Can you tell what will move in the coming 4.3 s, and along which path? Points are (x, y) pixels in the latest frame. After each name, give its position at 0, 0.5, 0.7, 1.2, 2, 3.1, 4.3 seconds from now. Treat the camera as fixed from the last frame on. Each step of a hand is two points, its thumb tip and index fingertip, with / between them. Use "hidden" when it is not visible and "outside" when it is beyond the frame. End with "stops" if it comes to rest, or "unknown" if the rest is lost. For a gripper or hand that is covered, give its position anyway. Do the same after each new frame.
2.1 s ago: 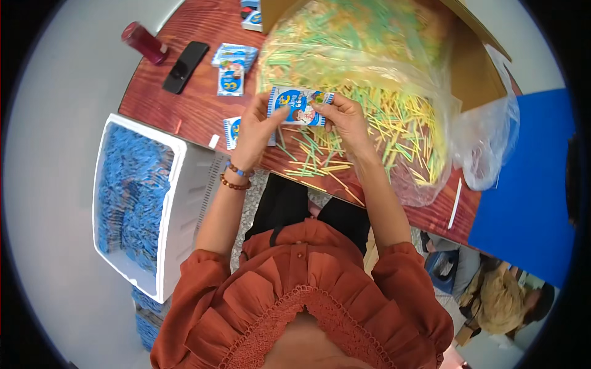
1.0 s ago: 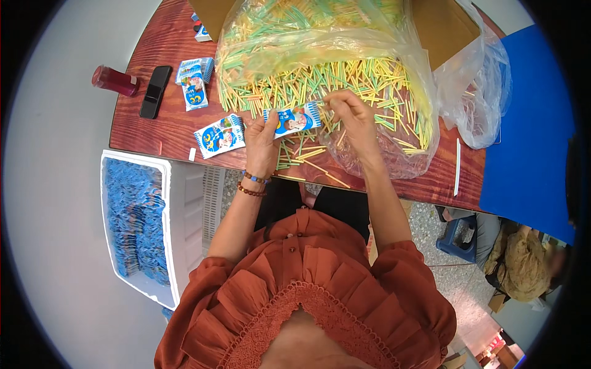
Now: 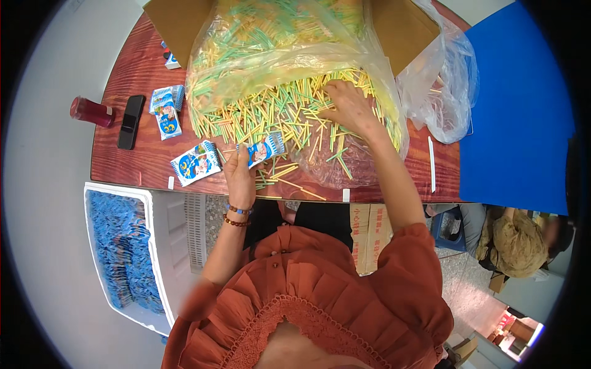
blue and white candy packet: (261, 149) (261, 149) (261, 150) (267, 144) (271, 139) (269, 114) (233, 108)
bunch of yellow and green candy straws: hidden (331, 87) (336, 90) (333, 107) (308, 127) hidden hidden
left hand: (242, 148)/(253, 149) (241, 148)/(254, 148) (242, 145)/(255, 147) (247, 141)/(262, 146) (253, 136)/(268, 136) (252, 118)/(263, 111) (226, 111)/(243, 97)
right hand: (325, 107)/(326, 88) (332, 103)/(328, 96) (334, 104)/(330, 92) (328, 103)/(322, 100) (308, 121)/(300, 111) (298, 90)/(282, 77) (258, 92)/(250, 78)

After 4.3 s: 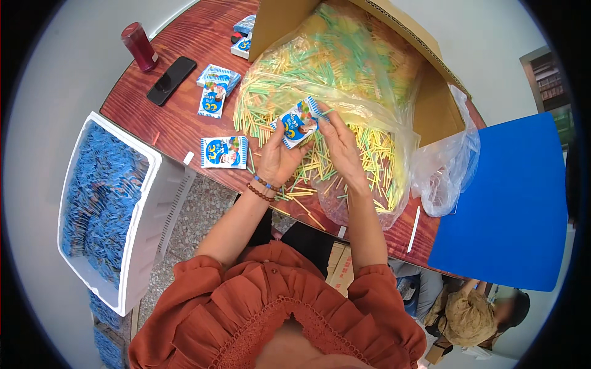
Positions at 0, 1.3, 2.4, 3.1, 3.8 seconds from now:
blue and white candy packet: (298, 122) (280, 110) (210, 102) stops
blue and white candy packet: (224, 152) (224, 152) (224, 152) (225, 143) (283, 149)
left hand: (279, 120)/(297, 115) (255, 108)/(279, 99) (202, 106)/(202, 102) (196, 110)/(190, 103) (274, 144)/(277, 138)
right hand: (323, 119)/(318, 104) (318, 94)/(318, 89) (219, 91)/(225, 89) (239, 142)/(248, 137) (295, 149)/(294, 149)

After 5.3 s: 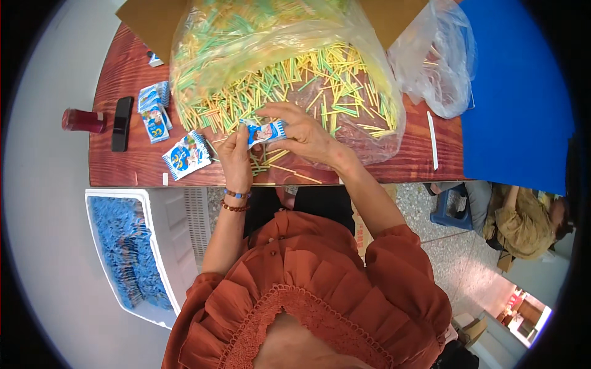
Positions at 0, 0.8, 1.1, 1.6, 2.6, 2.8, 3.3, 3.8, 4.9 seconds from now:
blue and white candy packet: (263, 133) (253, 130) (250, 130) (251, 127) (258, 128) (261, 128) (262, 114) (265, 102) (256, 121)
bunch of yellow and green candy straws: hidden hidden hidden (356, 60) (319, 96) (320, 92) (303, 105) (284, 122) (295, 102)
left hand: (243, 128)/(254, 135) (230, 128)/(241, 129) (228, 130)/(239, 129) (229, 128)/(241, 129) (234, 128)/(247, 129) (237, 126)/(251, 130) (243, 116)/(258, 111) (246, 110)/(264, 101) (237, 122)/(250, 120)
right hand: (272, 150)/(264, 136) (350, 72)/(355, 71) (352, 57)/(365, 57) (357, 60)/(360, 54) (316, 95)/(315, 86) (318, 95)/(315, 85) (317, 84)/(314, 77) (281, 107)/(277, 103) (302, 89)/(299, 82)

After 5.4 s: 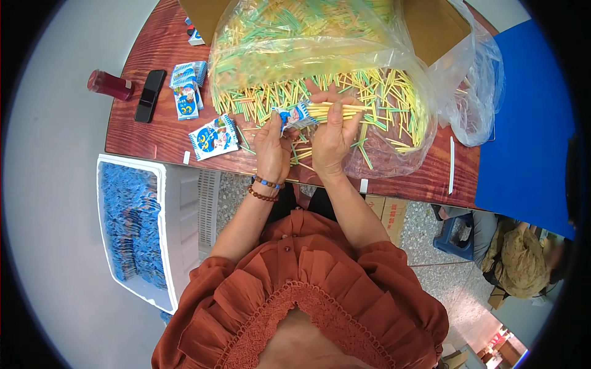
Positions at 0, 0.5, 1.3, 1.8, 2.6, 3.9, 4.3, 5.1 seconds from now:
blue and white candy packet: (293, 116) (298, 116) (293, 89) (250, 97) (197, 101) (187, 106) stops
blue and white candy packet: (213, 137) (213, 137) (213, 137) (213, 137) (213, 137) (267, 140) (274, 137) (285, 142)
left hand: (274, 114)/(288, 115) (277, 113)/(290, 112) (269, 102)/(276, 85) (244, 106)/(243, 99) (192, 109)/(183, 100) (251, 135)/(256, 131) (261, 132)/(265, 129) (269, 132)/(281, 138)
right hand: (336, 104)/(333, 101) (329, 102)/(325, 96) (301, 88)/(293, 82) (249, 94)/(246, 90) (206, 99)/(215, 91) (276, 130)/(276, 135) (285, 135)/(283, 133) (299, 159)/(292, 148)

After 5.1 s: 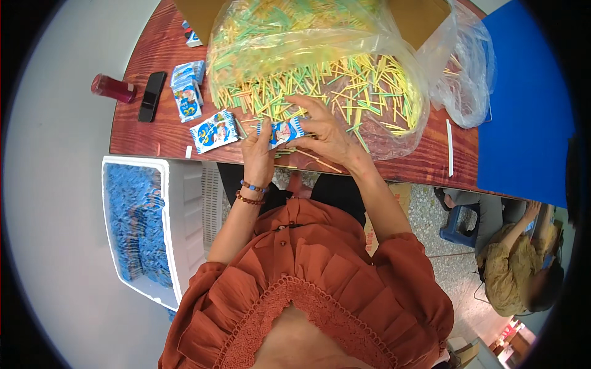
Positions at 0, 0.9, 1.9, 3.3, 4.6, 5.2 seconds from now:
blue and white candy packet: (281, 132) (271, 132) (281, 132) (275, 106) (269, 99) (274, 87)
bunch of yellow and green candy straws: hidden hidden (356, 52) (311, 86) (289, 88) hidden
left hand: (264, 122)/(276, 128) (254, 126)/(264, 130) (263, 126)/(274, 129) (255, 101)/(269, 91) (253, 95)/(270, 91) (260, 85)/(272, 80)
right hand: (294, 146)/(287, 135) (333, 30)/(334, 28) (348, 57)/(355, 57) (309, 80)/(297, 76) (282, 85)/(279, 71) (280, 59)/(273, 46)

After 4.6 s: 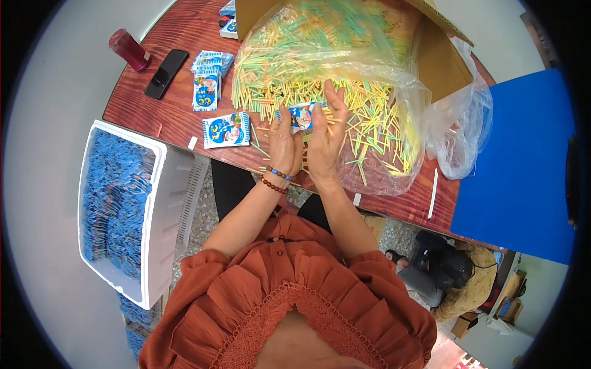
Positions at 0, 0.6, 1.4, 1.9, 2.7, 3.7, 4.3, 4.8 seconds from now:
blue and white candy packet: (301, 116) (306, 105) (311, 91) (245, 93) (209, 94) (208, 101) stops
blue and white candy packet: (226, 130) (226, 130) (226, 130) (226, 130) (227, 121) (291, 128) (296, 130) (296, 133)
left hand: (281, 107)/(297, 107) (288, 98)/(299, 97) (288, 94)/(296, 86) (238, 95)/(240, 89) (199, 93)/(192, 95) (275, 120)/(279, 121) (276, 122)/(283, 128) (276, 127)/(284, 132)
right hand: (321, 108)/(318, 93) (324, 83)/(316, 67) (317, 88)/(313, 84) (252, 88)/(252, 86) (241, 110)/(244, 109) (309, 123)/(304, 126) (309, 142)/(304, 131) (339, 97)/(351, 95)

